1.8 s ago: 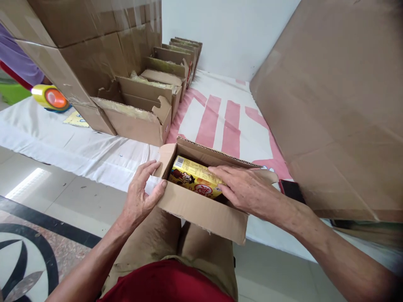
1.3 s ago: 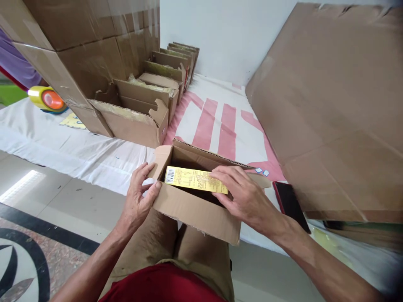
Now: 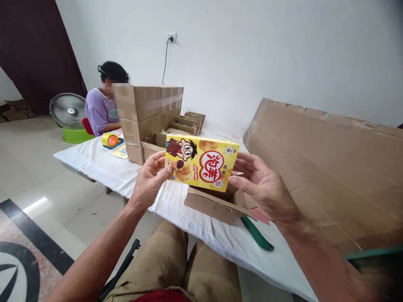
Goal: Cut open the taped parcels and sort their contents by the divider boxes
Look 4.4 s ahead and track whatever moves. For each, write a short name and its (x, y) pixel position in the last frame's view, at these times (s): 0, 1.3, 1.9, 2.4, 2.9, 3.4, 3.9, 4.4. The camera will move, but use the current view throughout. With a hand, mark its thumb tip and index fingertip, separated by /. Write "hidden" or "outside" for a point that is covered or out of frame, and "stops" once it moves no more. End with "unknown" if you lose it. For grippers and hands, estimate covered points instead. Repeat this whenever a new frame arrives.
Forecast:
yellow snack box: (201, 163) (154, 167) (158, 166) (161, 165) stops
left hand: (175, 165)/(170, 152) (144, 169)/(143, 165) (157, 178)/(153, 174) (166, 172)/(159, 174) (167, 169)/(161, 171) (164, 171)/(162, 171) (177, 199)/(176, 190) (204, 204)/(196, 187)
right hand: (230, 172)/(234, 152) (166, 177)/(168, 168) (169, 191)/(170, 179) (169, 200)/(168, 189) (170, 200)/(169, 188) (172, 196)/(167, 189) (206, 246)/(197, 246) (241, 219)/(245, 210)

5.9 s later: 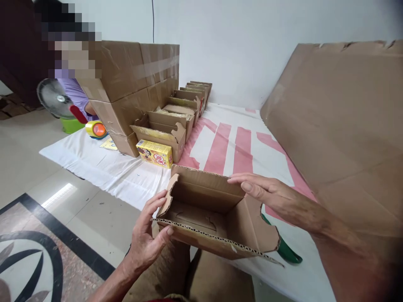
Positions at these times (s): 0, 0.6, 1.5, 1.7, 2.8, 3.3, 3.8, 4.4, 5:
open brown cardboard box: (213, 216) (211, 218) (198, 198) (143, 173) (147, 160) (150, 157) (140, 160) stops
green utility knife: (283, 247) (283, 247) (283, 247) (283, 247) (283, 247) (283, 247) (283, 247) (270, 228) (229, 247)
left hand: (170, 223)/(166, 199) (169, 222)/(169, 201) (158, 206)/(153, 180) (112, 182)/(111, 162) (155, 179)/(139, 168) (158, 175)/(146, 167) (158, 206)/(149, 191) (201, 248)/(207, 240) (204, 254)/(204, 249)
right hand: (239, 183)/(224, 182) (230, 197)/(224, 191) (218, 223)/(219, 199) (165, 195)/(176, 167) (167, 191)/(173, 176) (169, 192)/(174, 175) (171, 194)/(171, 183) (275, 242)/(270, 229) (241, 251)/(230, 247)

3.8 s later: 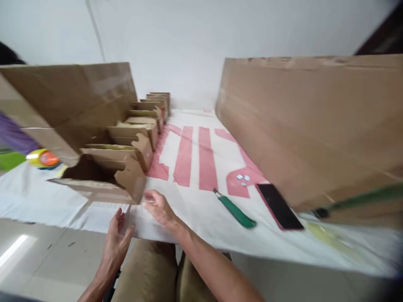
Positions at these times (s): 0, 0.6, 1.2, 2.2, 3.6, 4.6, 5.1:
green utility knife: (234, 210) (230, 206) (188, 236) outside (144, 266) (146, 258) (148, 247)
left hand: (134, 220)/(123, 207) (177, 244)/(182, 235) (177, 248)/(178, 244) (139, 269)/(155, 248) (153, 246)/(163, 235) (157, 247)/(167, 240) (158, 253)/(161, 246)
right hand: (144, 204)/(142, 193) (236, 216)/(232, 207) (204, 233)/(198, 233) (156, 283)/(149, 283) (161, 261)/(158, 255) (160, 260)/(162, 249) (166, 258)/(163, 238)

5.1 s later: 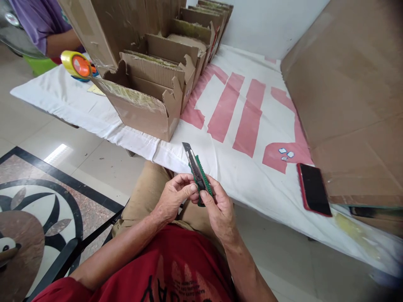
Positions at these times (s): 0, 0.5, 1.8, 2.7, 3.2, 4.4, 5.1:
green utility knife: (198, 174) (192, 176) (196, 179) (196, 181) (195, 179) (264, 170) (262, 163)
left hand: (198, 183)/(194, 180) (201, 187)/(196, 188) (193, 177)/(198, 173) (196, 180)/(198, 183) (196, 178)/(194, 181) (202, 185)/(204, 181) (208, 186)/(204, 184)
right hand: (200, 190)/(198, 175) (201, 191)/(193, 175) (202, 187)/(194, 178) (202, 183)/(195, 191) (197, 186)/(192, 184) (270, 171)/(263, 172) (263, 172)/(265, 165)

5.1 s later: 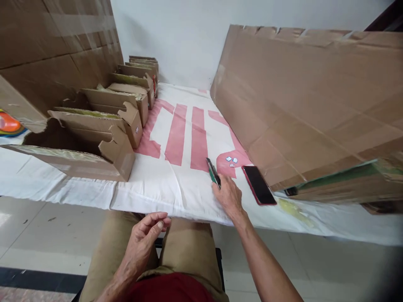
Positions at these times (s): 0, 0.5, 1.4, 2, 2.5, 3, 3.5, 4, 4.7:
open brown cardboard box: (79, 151) (79, 151) (86, 145) (87, 144) (78, 147) (79, 143) (61, 155) (84, 145) (80, 148)
green utility knife: (214, 174) (220, 167) (225, 172) stops
left hand: (165, 219)/(166, 215) (93, 193)/(89, 184) (90, 164)/(70, 161) (92, 164)/(70, 159) (88, 168)/(79, 162) (59, 164)/(51, 158) (44, 175)/(37, 169) (71, 164)/(61, 155) (96, 178)/(77, 170)
right hand: (217, 182)/(218, 175) (215, 173)/(215, 168) (124, 170)/(128, 154) (123, 171)/(126, 154) (118, 178)/(121, 158) (112, 176)/(125, 141) (108, 189)/(120, 151) (119, 175)/(130, 145) (135, 173)/(132, 163)

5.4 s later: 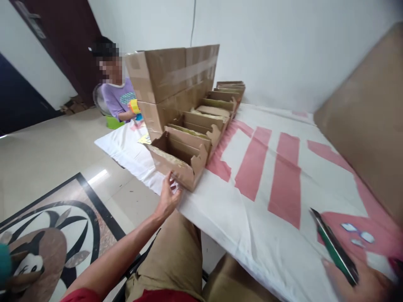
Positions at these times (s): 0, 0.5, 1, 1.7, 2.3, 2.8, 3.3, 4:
green utility knife: (334, 252) (327, 253) (327, 253) (327, 253) (327, 253) (367, 287) (365, 296) (365, 296)
small gray-blue chip: (357, 243) (357, 243) (357, 243) (357, 243) (357, 243) (357, 243) (357, 243) (338, 239)
left hand: (180, 188)/(172, 170) (180, 199)/(177, 179) (184, 224)/(192, 211) (175, 228)/(187, 215) (175, 224)/(183, 215) (177, 226)/(186, 215) (176, 226)/(185, 215) (185, 228)/(193, 221)

